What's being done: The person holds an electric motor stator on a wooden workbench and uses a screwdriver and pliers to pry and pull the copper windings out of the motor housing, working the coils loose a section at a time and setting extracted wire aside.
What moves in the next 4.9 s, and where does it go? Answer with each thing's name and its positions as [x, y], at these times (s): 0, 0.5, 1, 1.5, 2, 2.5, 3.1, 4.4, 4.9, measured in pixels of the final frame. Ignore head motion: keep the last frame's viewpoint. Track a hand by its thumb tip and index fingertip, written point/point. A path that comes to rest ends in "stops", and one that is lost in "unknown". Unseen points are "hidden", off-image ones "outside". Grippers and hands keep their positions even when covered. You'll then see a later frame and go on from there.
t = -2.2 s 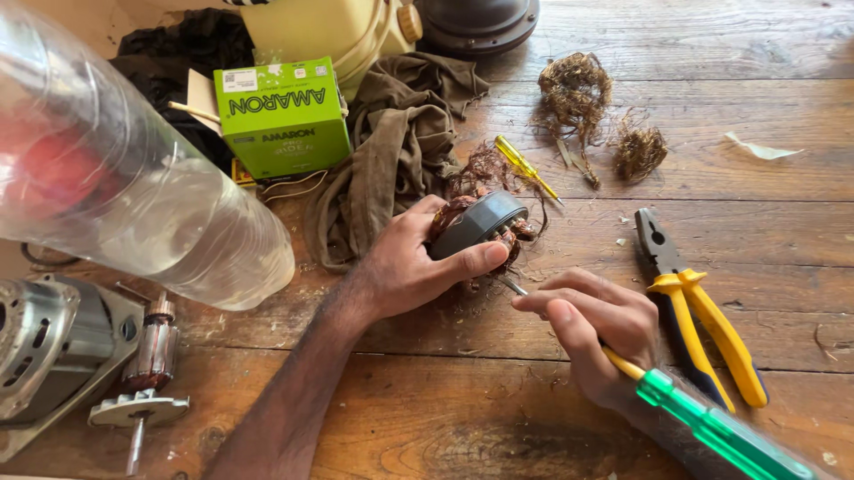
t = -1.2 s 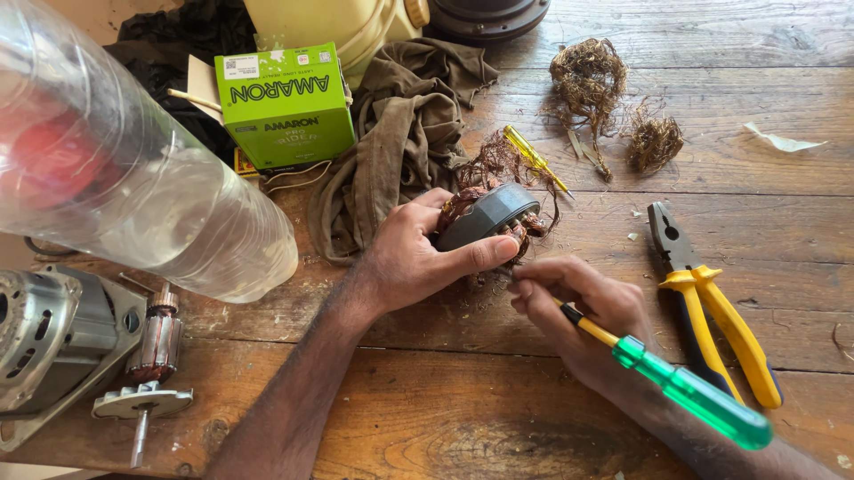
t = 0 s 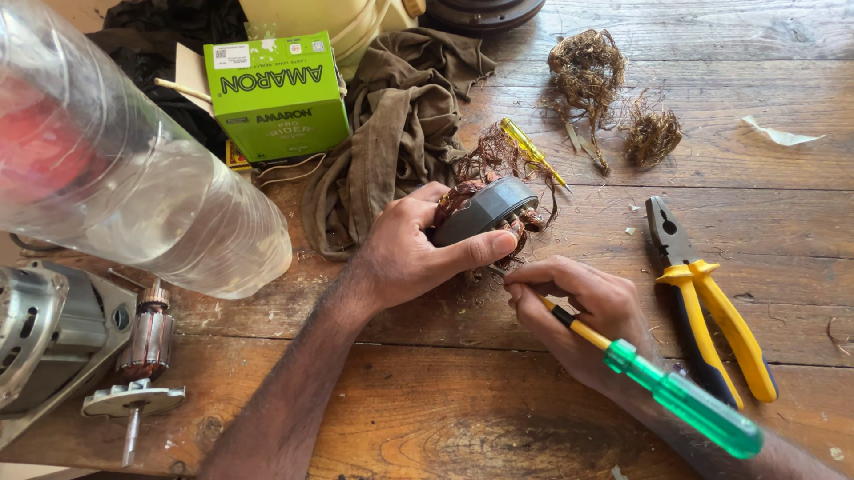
green-handled screwdriver: [622, 356] [637, 365] [625, 362] [644, 323] [626, 352] [646, 342] [628, 342] [585, 212] [587, 188]
left hand: [502, 249]/[469, 227] [506, 247]/[484, 214] [500, 247]/[479, 218] [498, 246]/[478, 218] [499, 246]/[477, 218] [500, 244]/[478, 215] [500, 244]/[477, 216] [507, 246]/[476, 209] [509, 244]/[472, 204]
right hand: [520, 294]/[517, 277] [527, 287]/[529, 275] [513, 292]/[517, 281] [526, 272]/[515, 269] [514, 286]/[515, 274] [528, 277]/[530, 285] [520, 277]/[522, 276] [582, 239]/[600, 201] [501, 272]/[506, 263]

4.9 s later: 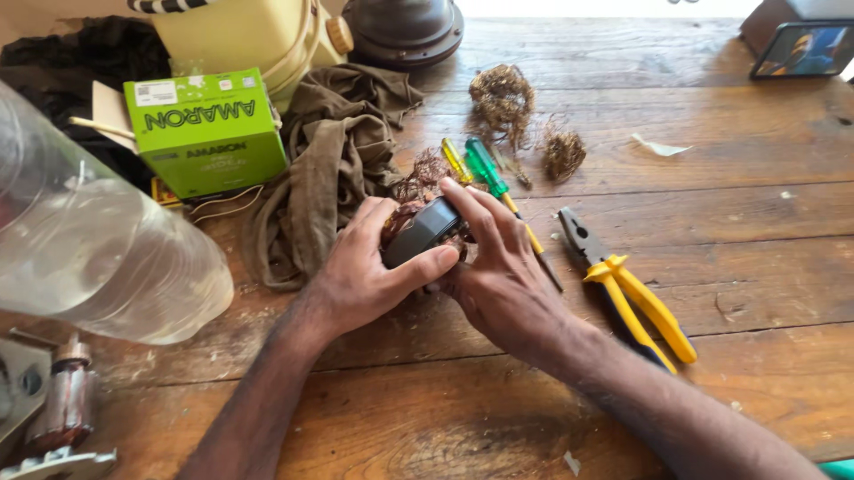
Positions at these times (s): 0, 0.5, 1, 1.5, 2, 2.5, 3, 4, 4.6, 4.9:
right hand: [445, 286]/[449, 277] [433, 286]/[439, 257] [441, 285]/[438, 254] [458, 302]/[453, 284] [486, 269]/[498, 268] [493, 247]/[501, 242] [519, 211]/[527, 222] [438, 293]/[441, 258] [450, 275]/[442, 247] [450, 285]/[445, 254]

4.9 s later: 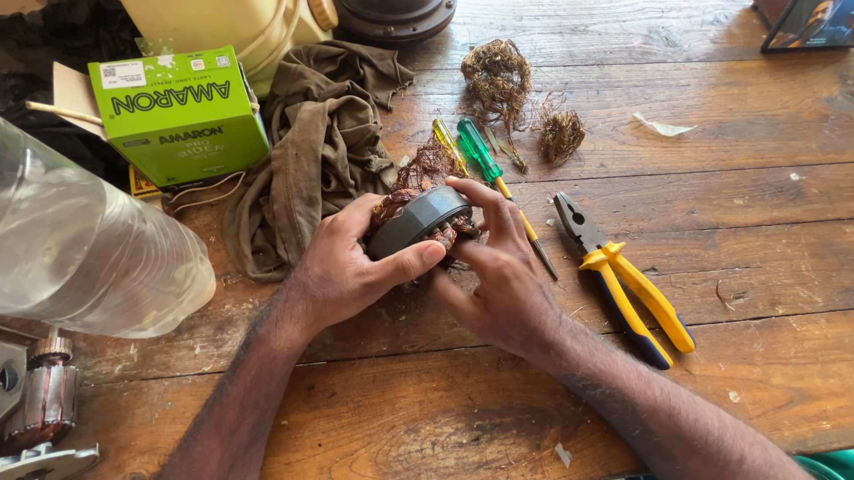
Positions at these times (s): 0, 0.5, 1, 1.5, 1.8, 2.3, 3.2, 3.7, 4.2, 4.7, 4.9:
yellow-handled pliers: [606, 261] [606, 261] [606, 261] [606, 261] [606, 261] [606, 261] [606, 261] [595, 294] [489, 289] stops
left hand: [434, 255]/[406, 220] [434, 253]/[406, 218] [432, 254]/[403, 219] [434, 259]/[406, 216] [430, 252]/[408, 215] [433, 251]/[413, 217] [434, 252]/[416, 234] [429, 245]/[408, 220] [441, 244]/[415, 220] stops
right hand: [443, 273]/[437, 240] [427, 271]/[431, 231] [423, 265]/[437, 239] [425, 266]/[432, 226] [436, 269]/[436, 237] [428, 260]/[431, 229] [607, 313]/[652, 302] [601, 366]/[595, 348] [514, 340]/[516, 291] [497, 334]/[517, 326] [501, 326]/[518, 339]

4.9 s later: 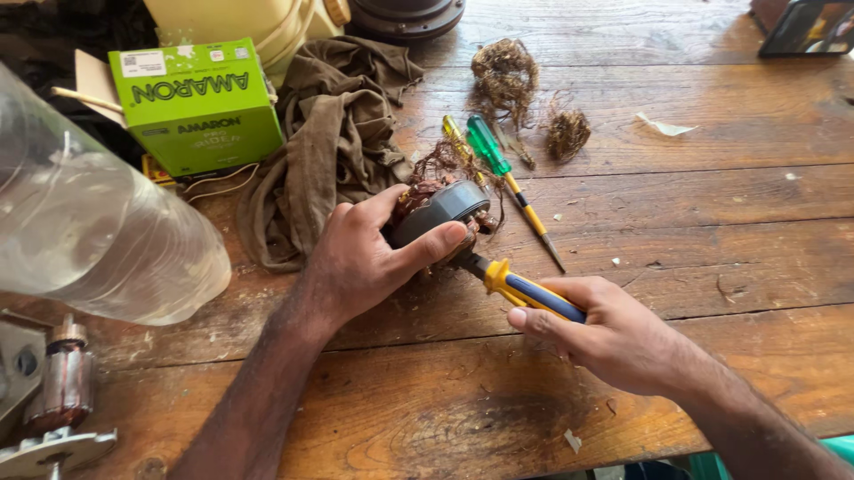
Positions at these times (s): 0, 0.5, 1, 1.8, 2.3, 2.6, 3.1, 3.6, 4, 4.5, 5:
grey motor stator with copper windings: [442, 217] [444, 218] [436, 214] [455, 217] [465, 221] [463, 212] [449, 205] [455, 221] stops
green-handled screwdriver: [512, 183] [512, 183] [512, 183] [512, 183] [512, 183] [512, 183] [512, 183] [512, 183] [512, 183] [508, 184] [669, 159]
yellow-handled pliers: [502, 279] [502, 278] [503, 285] [530, 297] [543, 303] [540, 299] [602, 314] [635, 263] stops
left hand: [455, 236]/[427, 219] [460, 241]/[429, 226] [449, 235]/[425, 219] [459, 243]/[444, 225] [464, 254]/[455, 223] [458, 240]/[451, 218] [439, 218]/[449, 208] [456, 246]/[440, 232] [450, 247]/[422, 244] [449, 252]/[434, 236] [451, 250]/[437, 220]
right hand: [510, 319]/[525, 332] [527, 310]/[533, 337] [516, 337]/[522, 304] [540, 349]/[556, 331] [559, 353]/[573, 343] [556, 354]/[562, 328] [622, 370]/[613, 348] [633, 301]/[656, 270] [550, 217]/[554, 194] [530, 223]/[536, 210] [645, 165]/[629, 178]

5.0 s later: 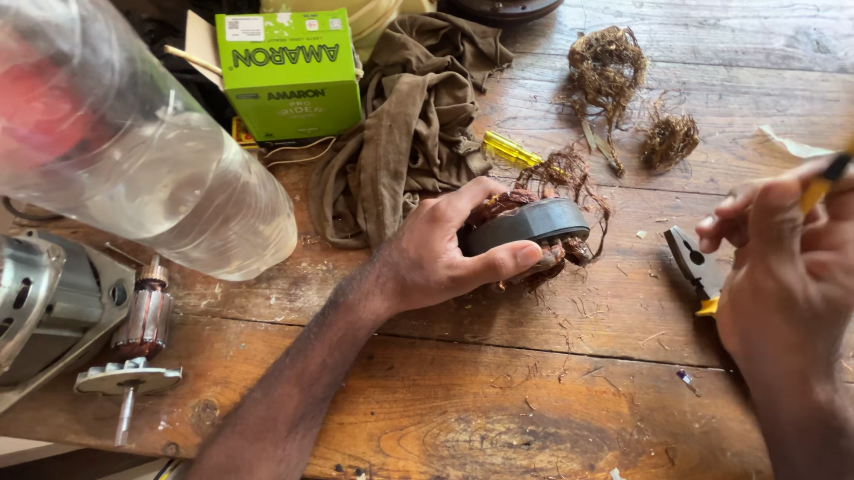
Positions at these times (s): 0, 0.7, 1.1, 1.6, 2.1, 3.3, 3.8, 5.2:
grey motor stator with copper windings: [528, 229] [532, 228] [530, 230] [530, 232] [524, 219] [550, 232] [549, 227] [554, 225]
green-handled screwdriver: [818, 189] [688, 344] [535, 304] [503, 313] [542, 295] [588, 190] stops
yellow-handled pliers: [714, 305] [714, 305] [714, 305] [714, 305] [714, 305] [750, 307] [659, 310] [651, 309]
left hand: [524, 254]/[508, 218] [544, 257]/[512, 217] [549, 260]/[516, 212] [544, 259]/[512, 211] [528, 225]/[496, 204] [570, 262]/[531, 239] [574, 254]/[527, 242] [570, 242]/[525, 235]
right hand: [775, 191]/[747, 202] [595, 304]/[592, 305] [550, 312]/[564, 280] [553, 313]/[550, 267] [553, 268]/[564, 255] [751, 340]/[776, 342] [654, 353]/[677, 320] [652, 345]/[678, 320]

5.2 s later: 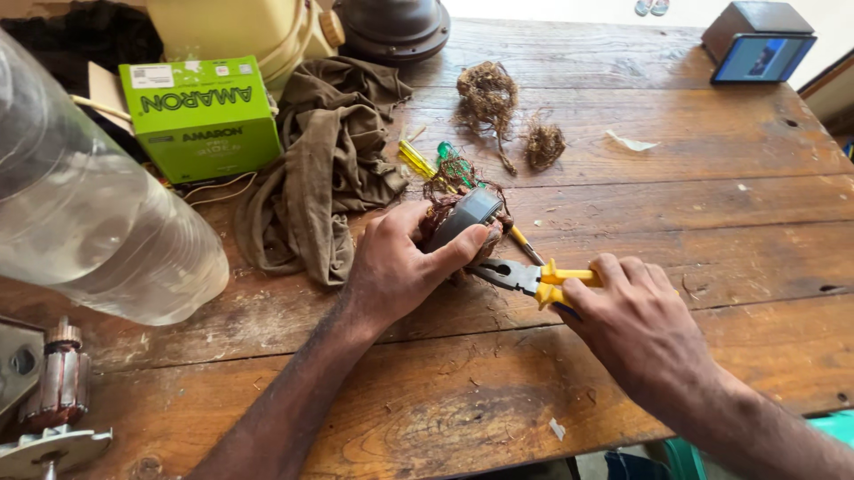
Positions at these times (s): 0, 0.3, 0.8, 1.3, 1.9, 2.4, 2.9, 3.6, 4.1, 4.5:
grey motor stator with copper windings: [463, 227] [461, 223] [444, 220] [441, 220] [444, 224] [449, 230] [458, 233] [464, 240] [434, 225] [437, 226]
yellow-handled pliers: [551, 285] [549, 290] [550, 284] [550, 282] [554, 284] [562, 289] [577, 290] [594, 268] [570, 242] [568, 243]
left hand: [477, 237]/[442, 240] [469, 232]/[442, 237] [440, 210]/[437, 226] [429, 204]/[434, 230] [420, 194]/[429, 234] [410, 190]/[444, 224] [412, 193]/[448, 219] [439, 211]/[451, 246] [444, 238]/[425, 231] [435, 240]/[426, 226]
right hand: [558, 315]/[573, 291] [544, 313]/[557, 301] [539, 314]/[556, 320] [538, 311]/[557, 321] [551, 314]/[547, 312] [564, 320]/[549, 313] [573, 323]/[574, 325] [590, 294]/[584, 301] [567, 277]/[568, 271] [552, 273]/[561, 254]

